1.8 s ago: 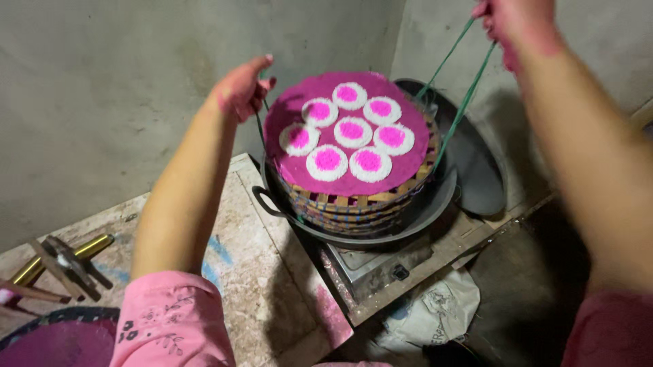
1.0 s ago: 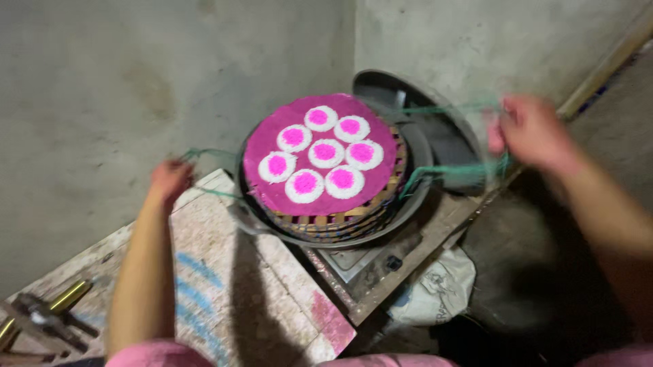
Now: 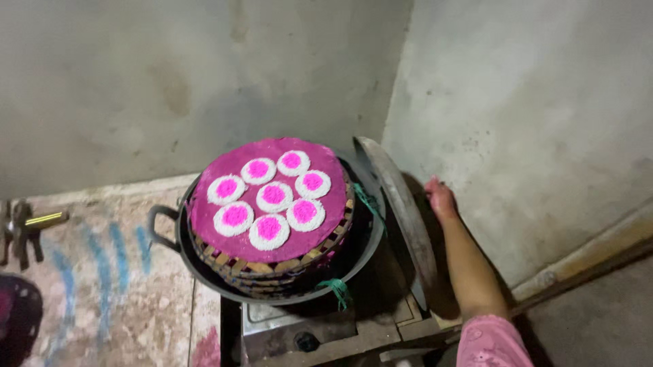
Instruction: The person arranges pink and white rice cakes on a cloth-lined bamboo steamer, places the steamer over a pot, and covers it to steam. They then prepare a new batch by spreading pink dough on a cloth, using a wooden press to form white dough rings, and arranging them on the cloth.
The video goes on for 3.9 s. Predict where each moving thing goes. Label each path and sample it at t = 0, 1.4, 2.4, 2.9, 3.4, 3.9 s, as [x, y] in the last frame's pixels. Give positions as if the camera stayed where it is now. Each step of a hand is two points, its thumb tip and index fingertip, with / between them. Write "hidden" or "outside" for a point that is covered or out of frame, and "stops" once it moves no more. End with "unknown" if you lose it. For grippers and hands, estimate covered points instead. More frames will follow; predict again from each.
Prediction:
metal pot lid: [401, 217] [311, 203] [289, 204] [289, 204] [289, 204] hidden
left hand: [162, 353]/[155, 346] [280, 284]/[270, 250] [241, 319]/[229, 283] outside outside outside
right hand: [424, 164]/[416, 180] [320, 146]/[332, 140] [320, 177]/[326, 159] outside/[245, 365] [249, 360]/[251, 332] [248, 322]/[252, 302]

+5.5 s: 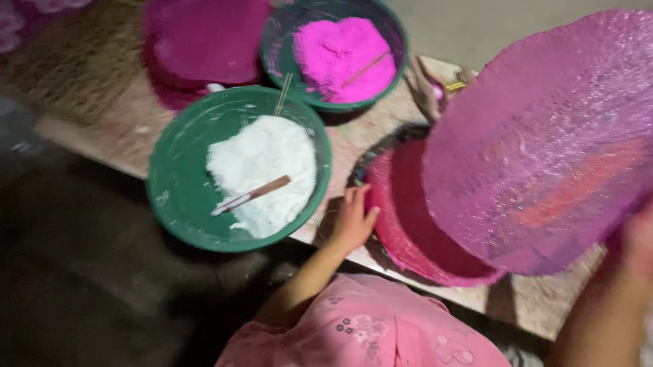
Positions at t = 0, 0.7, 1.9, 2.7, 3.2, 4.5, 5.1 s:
round pink mesh cloth: [546, 143] [436, 205] [426, 171] [433, 175] [203, 110] stops
round dark-rimmed tray: [423, 214] [436, 202] [422, 172] [433, 178] [203, 107] stops
wooden dough press with white plunger: [472, 105] [472, 105] [472, 105] [472, 105] [466, 103] [328, 246] [227, 193]
flat wooden spatula: [252, 195] [252, 195] [252, 195] [252, 195] [252, 195] [252, 195] [236, 192]
left hand: [378, 210]/[367, 186] [377, 187]/[375, 158] [384, 161]/[372, 131] [361, 202]/[357, 186] [321, 232]/[315, 207] [316, 264]/[332, 234] [179, 205]/[194, 189]
right hand: [630, 189]/[633, 185] [485, 211]/[512, 201] unknown

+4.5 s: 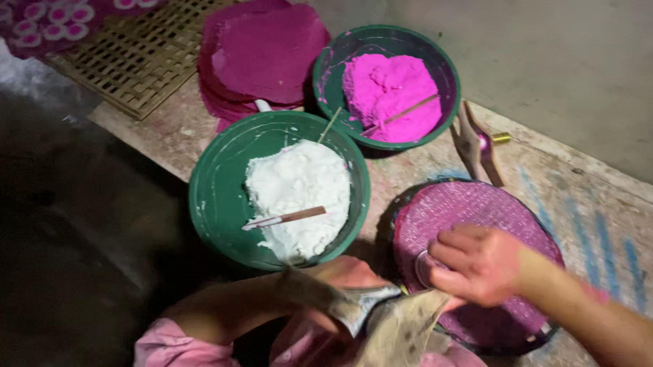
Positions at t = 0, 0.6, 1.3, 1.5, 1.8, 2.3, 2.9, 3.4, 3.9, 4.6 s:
wooden dough press with white plunger: [377, 311] [256, 220] [231, 178] [222, 179] [223, 177] [223, 172] [235, 176] [233, 173] [266, 184] [255, 176]
flat wooden spatula: [286, 217] [279, 218] [272, 219] [286, 193] [300, 206] [323, 227] [299, 217] [341, 255] [304, 195] hidden
left hand: [365, 331]/[385, 300] [230, 233]/[245, 217] [249, 199]/[240, 188] [246, 200]/[238, 187] [245, 197]/[234, 184] [247, 191]/[233, 176] [259, 194]/[231, 163] [257, 192]/[228, 161] [282, 217]/[276, 184] [280, 204]/[274, 179]
right hand: [436, 317]/[442, 277] [356, 247]/[363, 227] [303, 222]/[293, 208] [302, 190]/[299, 187] [302, 172]/[304, 169] [339, 221]/[328, 219] [342, 209]/[325, 206] [366, 252]/[338, 241] [305, 200]/[310, 197] [300, 196]/[307, 196]

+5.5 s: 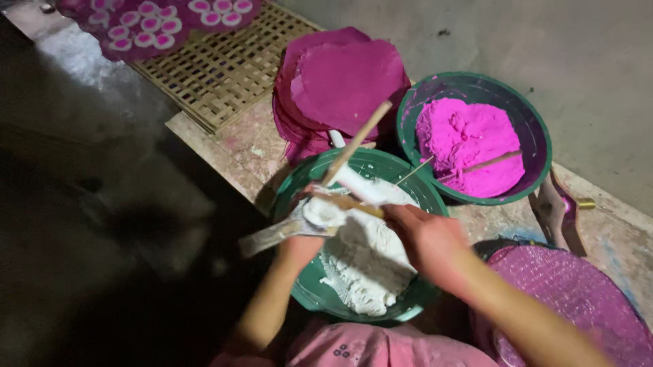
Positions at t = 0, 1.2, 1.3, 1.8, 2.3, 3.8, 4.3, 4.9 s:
wooden dough press with white plunger: [326, 199] [454, 253] [499, 285] outside outside [551, 336] [555, 358] outside
flat wooden spatula: [352, 205] [309, 280] stops
left hand: [336, 217]/[325, 191] [411, 286]/[421, 286] [450, 321]/[465, 309] outside outside/[635, 341] [491, 248]/[499, 257] [494, 274]/[521, 284] [496, 363]/[512, 301]
right hand: [392, 238]/[384, 215] [483, 258]/[478, 200] [586, 285]/[514, 227] outside outside outside outside outside

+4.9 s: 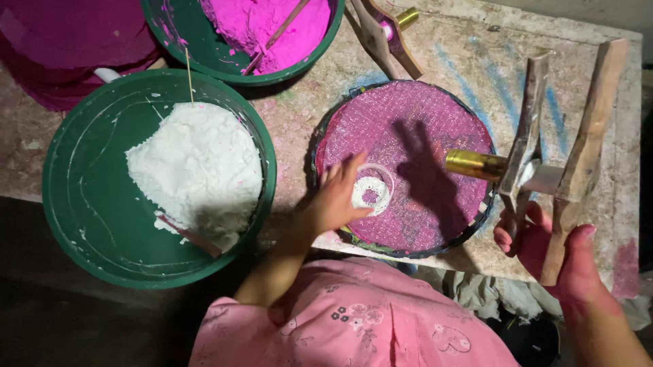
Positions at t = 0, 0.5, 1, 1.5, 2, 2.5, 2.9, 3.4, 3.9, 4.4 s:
wooden dough press with white plunger: [541, 173] [516, 172] [493, 171] [404, 179] [383, 163] [377, 147] [395, 157] [485, 141] [529, 144] [365, 291]
thin white guide ring: [371, 189] [373, 154] [366, 174] [366, 175] [367, 177] [367, 177] [367, 177] [367, 176] [392, 129] [389, 116]
left hand: [370, 210]/[362, 150] [345, 182]/[354, 160] [361, 198]/[363, 192] [311, 104]/[346, 111] [300, 113]/[319, 124] [300, 93]/[316, 108] [325, 112]/[338, 120] [370, 199]/[366, 141] [408, 168]/[409, 89] [342, 332]/[379, 237]
right hand: [597, 227]/[510, 212] [562, 223]/[493, 213] [541, 221]/[479, 210] [445, 187]/[432, 222] [409, 174]/[421, 197] [403, 165]/[409, 169] [427, 167]/[436, 180] [524, 182]/[476, 185] [536, 211]/[493, 192] [405, 277]/[406, 230]

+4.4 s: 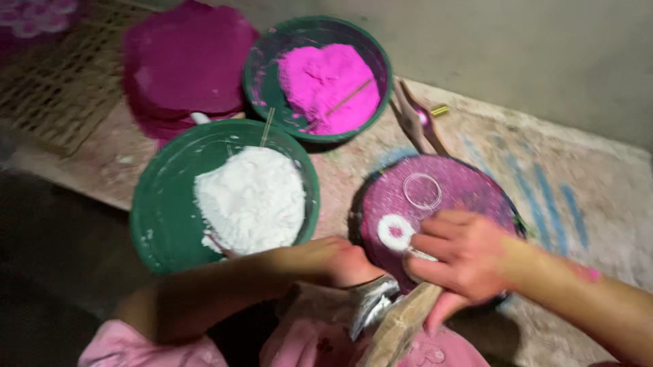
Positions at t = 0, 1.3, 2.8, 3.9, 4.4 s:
wooden dough press with white plunger: [393, 316] [164, 206] [237, 196] [222, 190] [185, 175]
flat wooden spatula: [219, 245] [223, 240] [233, 197] hidden [179, 193]
left hand: [370, 346]/[411, 265] [184, 216]/[169, 204] [250, 218]/[227, 184] [233, 212]/[205, 169] [207, 188]/[160, 159]
right hand: [428, 313]/[431, 272] [251, 255]/[258, 249] [278, 192]/[276, 185] [245, 209]/[226, 193] [235, 212]/[215, 188]

